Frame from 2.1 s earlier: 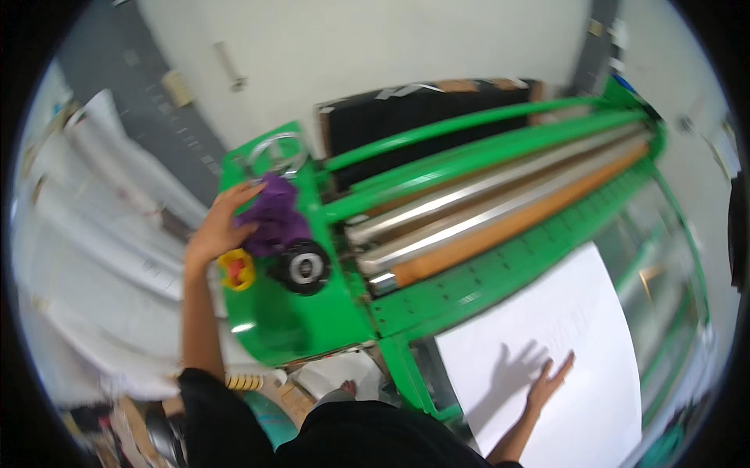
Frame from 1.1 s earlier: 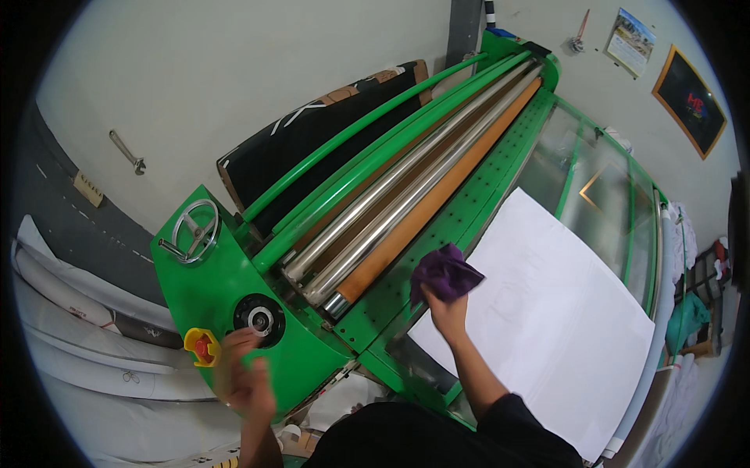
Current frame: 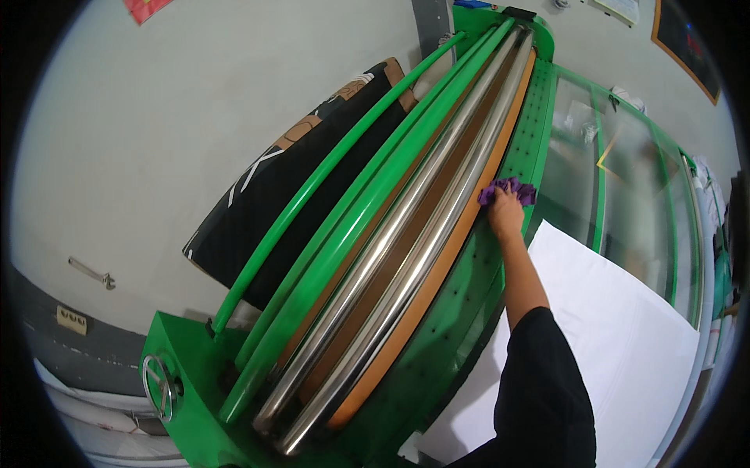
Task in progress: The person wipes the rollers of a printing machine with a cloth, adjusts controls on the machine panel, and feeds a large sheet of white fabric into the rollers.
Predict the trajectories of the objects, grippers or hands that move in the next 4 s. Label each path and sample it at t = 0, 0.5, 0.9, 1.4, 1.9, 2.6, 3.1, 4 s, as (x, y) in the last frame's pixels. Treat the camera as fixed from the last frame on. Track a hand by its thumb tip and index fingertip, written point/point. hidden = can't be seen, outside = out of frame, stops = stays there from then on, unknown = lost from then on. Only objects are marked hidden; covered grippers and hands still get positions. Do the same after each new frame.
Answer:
purple cloth: (506, 192) (525, 157) (499, 220) (447, 329) (516, 174) (521, 168) (450, 316) (337, 467)
right hand: (498, 201)/(496, 190) (512, 165)/(510, 157) (489, 244)/(490, 226) (440, 355)/(435, 333) (510, 186)/(507, 172) (502, 180)/(509, 170) (431, 341)/(434, 321) outside/(331, 462)

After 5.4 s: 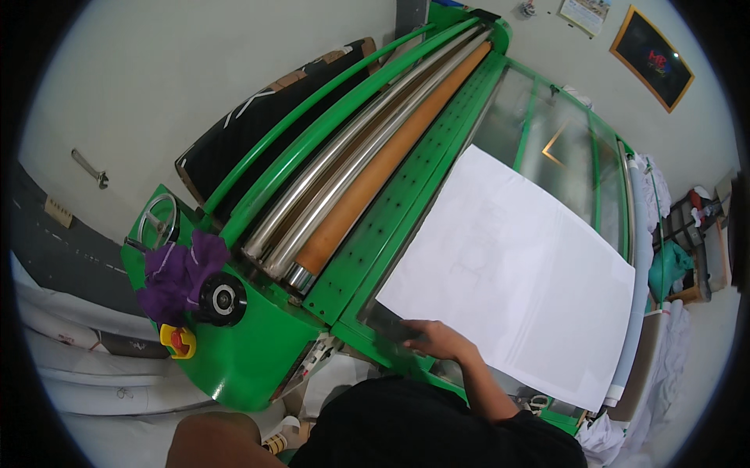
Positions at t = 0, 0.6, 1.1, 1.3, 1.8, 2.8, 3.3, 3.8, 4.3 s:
right hand: (409, 343)/(406, 321) (527, 354)/(534, 345) (533, 401)/(548, 395) (542, 404)/(556, 401) (537, 400)/(550, 398) stops

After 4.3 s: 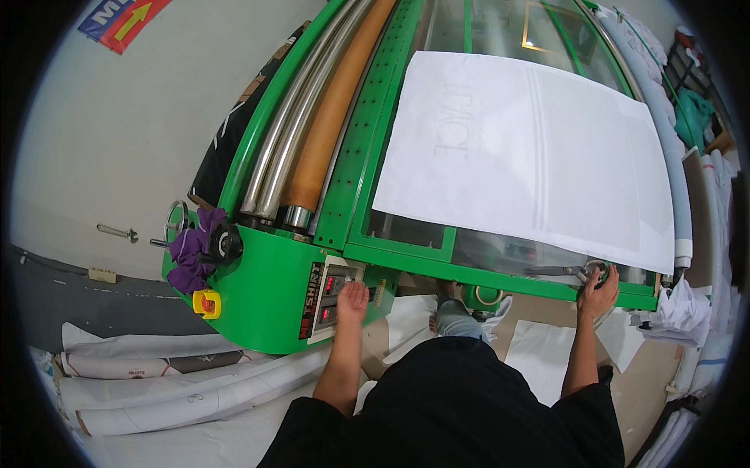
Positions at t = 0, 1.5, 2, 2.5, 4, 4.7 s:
large white fabric sheet: (534, 156) (534, 156) (531, 154) (519, 154) (484, 151) (479, 148)
left hand: (346, 283)/(352, 282) (420, 290)/(409, 275) (424, 216)/(395, 198) (432, 221)/(397, 204) unknown
right hand: (597, 270)/(611, 265) (599, 269)/(613, 267) (569, 209)/(581, 183) (541, 174)/(544, 143) (487, 152)/(490, 122) (483, 151)/(488, 121)

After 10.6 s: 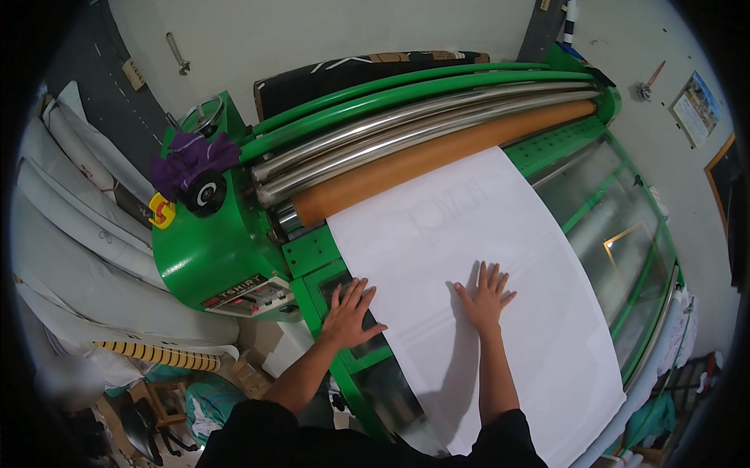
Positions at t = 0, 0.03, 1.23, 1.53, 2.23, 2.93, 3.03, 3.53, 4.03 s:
large white fabric sheet: (480, 292) (480, 292) (483, 295) (474, 285) (499, 290) (476, 279) stops
left hand: (384, 328)/(371, 289) (384, 328)/(372, 289) (455, 269)/(446, 237) (457, 302)/(451, 265) (440, 334)/(446, 268) (449, 337)/(451, 276) (449, 336)/(450, 276) (446, 337)/(451, 277) (443, 323)/(445, 267)
right hand: (455, 286)/(486, 265) (452, 279)/(482, 258) (450, 346)/(481, 324) (464, 257)/(492, 239) (470, 195)/(490, 185) (520, 217)/(541, 210) stops

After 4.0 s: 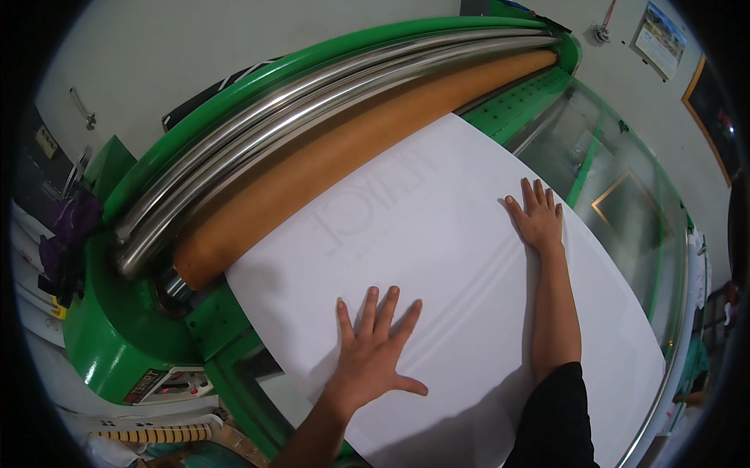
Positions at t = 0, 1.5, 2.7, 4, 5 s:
large white fabric sheet: (463, 304) (440, 308) (432, 309) (439, 297) (450, 299)
left hand: (427, 383)/(413, 301) (375, 285)/(350, 237) (377, 399)/(385, 300) (368, 410)/(371, 310) (388, 350)/(355, 275)
right hand: (508, 200)/(528, 180) (503, 195)/(526, 174) (523, 208)/(538, 183) (516, 200)/(537, 180) (503, 194)/(528, 175)

